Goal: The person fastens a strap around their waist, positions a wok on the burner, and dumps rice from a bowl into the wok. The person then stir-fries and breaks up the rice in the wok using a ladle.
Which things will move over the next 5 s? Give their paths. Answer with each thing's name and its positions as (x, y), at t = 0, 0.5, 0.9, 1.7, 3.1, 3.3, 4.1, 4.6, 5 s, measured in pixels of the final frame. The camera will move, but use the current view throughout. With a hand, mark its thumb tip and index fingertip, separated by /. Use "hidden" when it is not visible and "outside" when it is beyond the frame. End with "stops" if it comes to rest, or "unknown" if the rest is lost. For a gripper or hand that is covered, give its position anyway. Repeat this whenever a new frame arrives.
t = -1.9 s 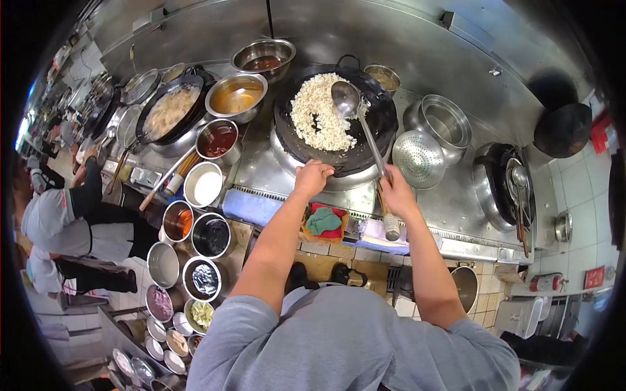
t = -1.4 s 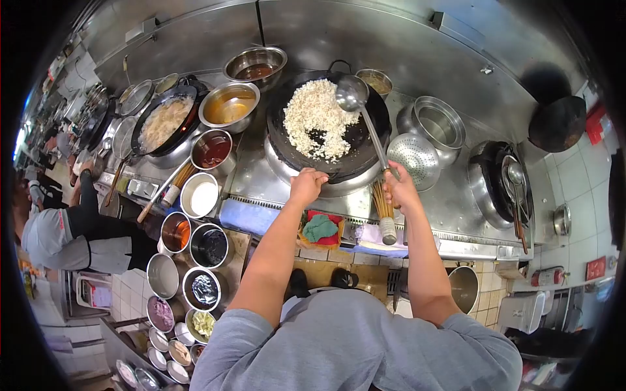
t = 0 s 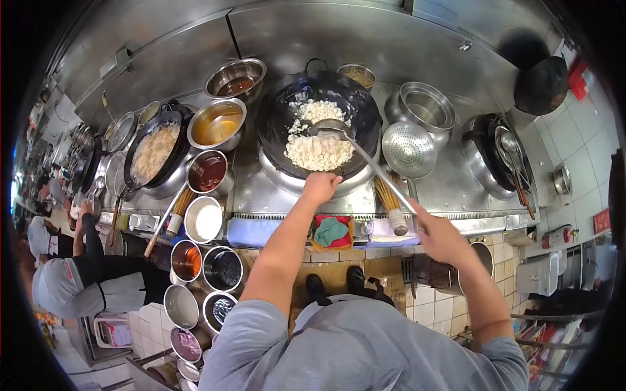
black wok: (320, 127) (322, 143) (323, 152) (314, 131) (323, 134) stops
long metal ladle: (369, 160) (354, 152) (413, 209) (357, 150) (349, 134) (350, 145) (351, 168) (325, 130) (347, 135)
red and yellow cloth: (339, 237) (339, 237) (339, 237) (339, 237) (339, 237) (339, 237) (306, 171) (340, 187) (339, 185)
green cloth: (331, 231) (331, 231) (331, 231) (331, 231) (277, 221) (273, 225) stops
white rice: (319, 143) (320, 110) (319, 152) (304, 131) (316, 140) (315, 135) (317, 123) (320, 134) (322, 144)
left hand: (343, 180)/(335, 186) (358, 211)/(352, 216) (361, 204)/(348, 212) (346, 177)/(338, 183) (287, 233)/(276, 209) (320, 233)/(312, 205) (302, 184)/(302, 175) (341, 185)/(329, 182) (340, 184)/(332, 183)
right hand: (426, 229)/(418, 199) (403, 206)/(392, 187) (480, 250)/(464, 224) (405, 196)/(398, 173) (392, 180)/(386, 169) (375, 176)/(370, 174) (383, 222)/(384, 208) (344, 167)/(345, 155) (370, 181)/(369, 163)

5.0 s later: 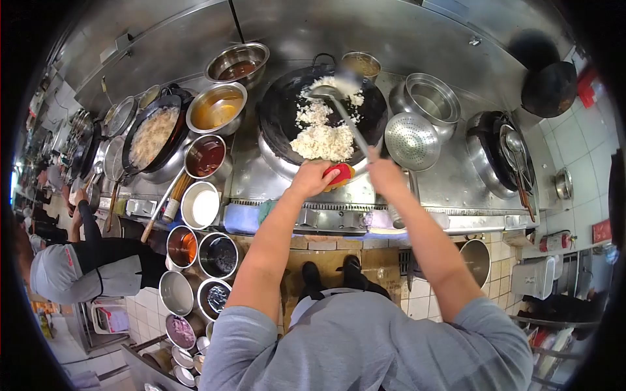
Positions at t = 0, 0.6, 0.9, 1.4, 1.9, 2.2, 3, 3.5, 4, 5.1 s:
black wok: (323, 117) (320, 147) (319, 149) (314, 139) (317, 119) (322, 118) stops
long metal ladle: (349, 123) (401, 196) (352, 144) (377, 181) (351, 142) (355, 84) (343, 67) (380, 85) (373, 77) (385, 91)
red and yellow cloth: (338, 175) (359, 192) (351, 224) (346, 188) (336, 175) (341, 173) (342, 167) stops
white rice: (323, 132) (316, 148) (312, 97) (300, 147) (293, 111) (313, 107) (324, 117) (319, 113) (320, 113) (321, 120)
left hand: (340, 173)/(332, 172) (363, 183)/(347, 188) (358, 213)/(345, 214) (359, 185)/(345, 186) (347, 175)/(336, 173) stops
right hand: (371, 172)/(371, 153) (471, 244)/(453, 212) (399, 198)/(392, 174) (442, 228)/(425, 199) (405, 157)/(397, 149) (366, 7)/(376, 21) (353, 10)/(357, 19) (373, 9)/(377, 20) (398, 26)/(403, 39) (380, 11)/(386, 25)

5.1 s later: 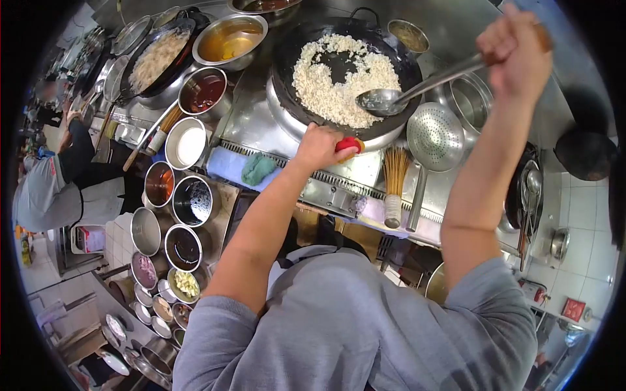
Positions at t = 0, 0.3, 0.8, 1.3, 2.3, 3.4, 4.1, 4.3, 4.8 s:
black wok: (346, 79) (346, 77) (335, 112) (324, 121) (332, 88) (330, 120) (336, 103) (329, 120) (338, 80)
long metal ladle: (435, 80) (396, 99) (418, 127) (419, 123) (363, 98) (428, 163) (389, 108) (419, 161) (355, 135)
red and yellow cloth: (348, 147) (349, 148) (361, 202) (356, 197) (345, 178) (354, 206) (345, 199) (369, 190) (348, 150)
white rice: (340, 86) (346, 69) (330, 96) (309, 116) (324, 75) (328, 72) (337, 67) (315, 87) (329, 79)
left hand: (354, 150)/(338, 144) (351, 151)/(337, 145) (364, 184)/(348, 179) (361, 192)/(339, 186) (350, 187)/(337, 182) (365, 202)/(340, 196) (351, 206)/(336, 201) (374, 189)/(353, 182) (355, 158)/(338, 154)
right hand: outside/(468, 4) (464, 49)/(467, 73) (536, 57)/(534, 84) (526, 22)/(528, 48) (475, 67)/(473, 90) (537, 85)/(541, 114) (483, 87)/(484, 108) (543, 99)/(541, 125) (394, 175)/(377, 171)

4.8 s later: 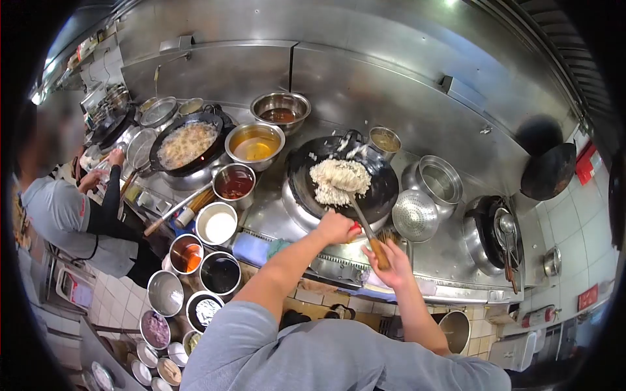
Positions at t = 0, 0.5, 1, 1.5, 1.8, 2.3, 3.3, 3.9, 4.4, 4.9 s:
black wok: (343, 180) (343, 179) (342, 180) (345, 179) (346, 179) (346, 180) (345, 185) (343, 200) (343, 180) (348, 177)
long metal ladle: (360, 215) (371, 202) (363, 205) (364, 179) (373, 185) (361, 209) (376, 211) (397, 236) (369, 210) (395, 145)
red and yellow cloth: (354, 229) (343, 229) (352, 228) (350, 229) (351, 231) (349, 231) (357, 245) (375, 242) (360, 231) (355, 232)
white rice: (339, 179) (337, 179) (336, 182) (340, 178) (341, 179) (348, 183) (348, 175) (332, 201) (329, 172) (354, 166)
left hand: (359, 234)/(346, 234) (290, 318)/(288, 335) (351, 231)/(346, 223) (350, 227)/(347, 214) (355, 229)/(345, 228) (350, 230)/(343, 227) (363, 250)/(353, 249) (376, 242)/(363, 241) (361, 234)/(352, 231) (358, 232)/(346, 230)
right hand: (390, 237)/(377, 238) (389, 258)/(392, 235) (385, 233)/(380, 232) (368, 214)/(371, 205) (383, 216)/(384, 209) (388, 250)/(387, 230) (409, 256)/(402, 237) (448, 274)/(440, 254) (410, 245)/(401, 242) (422, 91)/(425, 105)

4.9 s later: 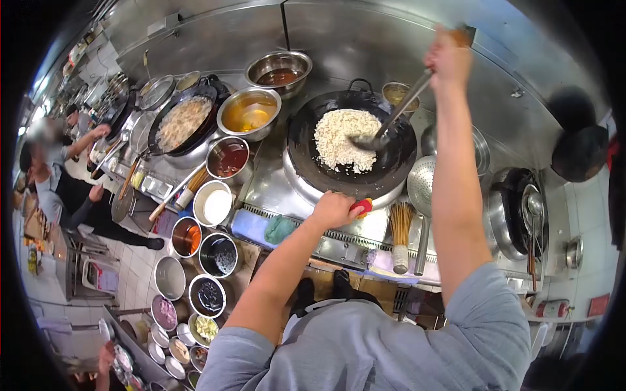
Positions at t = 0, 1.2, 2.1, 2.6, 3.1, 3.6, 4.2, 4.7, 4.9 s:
black wok: (352, 144) (354, 146) (335, 188) (336, 171) (340, 156) (340, 161) (339, 170) (345, 152) (345, 152)
long metal ladle: (400, 109) (409, 137) (408, 185) (387, 181) (363, 173) (367, 174) (354, 196) (375, 171) (373, 172)
red and yellow cloth: (361, 207) (361, 205) (364, 251) (366, 224) (360, 224) (352, 240) (354, 234) (343, 208) (343, 208)
white rice: (345, 138) (351, 149) (329, 182) (324, 172) (334, 161) (336, 142) (336, 140) (339, 153) (343, 151)
left hand: (361, 210)/(349, 208) (364, 208)/(348, 207) (372, 237)/(354, 235) (369, 226)/(350, 227) (364, 230)/(351, 228) (354, 247)/(344, 244) (357, 237)/(345, 233) (294, 284)/(289, 300) (288, 298)/(287, 315)
right hand: (433, 37)/(438, 55) (426, 62)/(429, 75) (481, 98)/(483, 119) (454, 104)/(456, 126) (436, 134)/(441, 150) (434, 168)/(435, 183) (393, 246)/(388, 236) (390, 227)/(392, 205) (396, 227)/(398, 202)

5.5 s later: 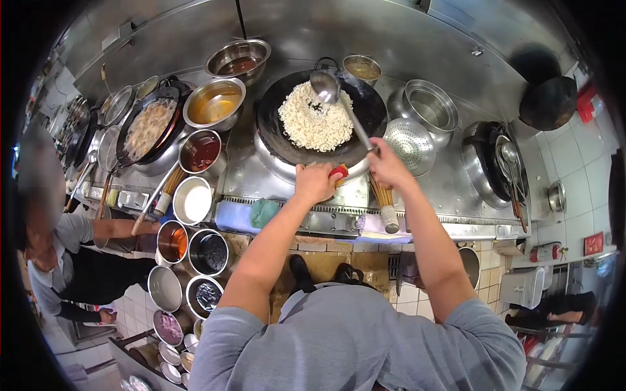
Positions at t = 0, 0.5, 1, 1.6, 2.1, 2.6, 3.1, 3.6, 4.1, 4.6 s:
black wok: (322, 119) (320, 117) (324, 121) (326, 119) (320, 117) (322, 116) (317, 126) (318, 152) (314, 131) (313, 121)
long metal ladle: (351, 116) (353, 128) (336, 143) (342, 142) (321, 118) (330, 138) (386, 180) (348, 142) (370, 179) (372, 154)
red and yellow cloth: (337, 173) (330, 177) (332, 175) (335, 171) (331, 177) (326, 174) (344, 181) (347, 224) (351, 184) (339, 173)
white rice: (315, 118) (313, 116) (318, 118) (320, 116) (315, 117) (325, 117) (315, 126) (317, 87) (307, 144) (300, 121)
left hand: (340, 177)/(330, 170) (321, 163)/(317, 157) (321, 185)/(331, 168) (338, 169)/(326, 168) (330, 177)/(326, 169) (320, 150)/(320, 153) (346, 182)/(333, 184) (349, 216)/(338, 214) (354, 184)/(341, 186) (342, 175)/(334, 172)
right hand: (369, 157)/(370, 145) (372, 162)/(371, 155) (358, 189)/(361, 172) (353, 190)/(353, 179) (336, 154)/(336, 152) (354, 182)/(356, 165) (451, 258)/(445, 221) (387, 205)/(385, 177) (431, 225)/(415, 202) (424, 226)/(421, 198)

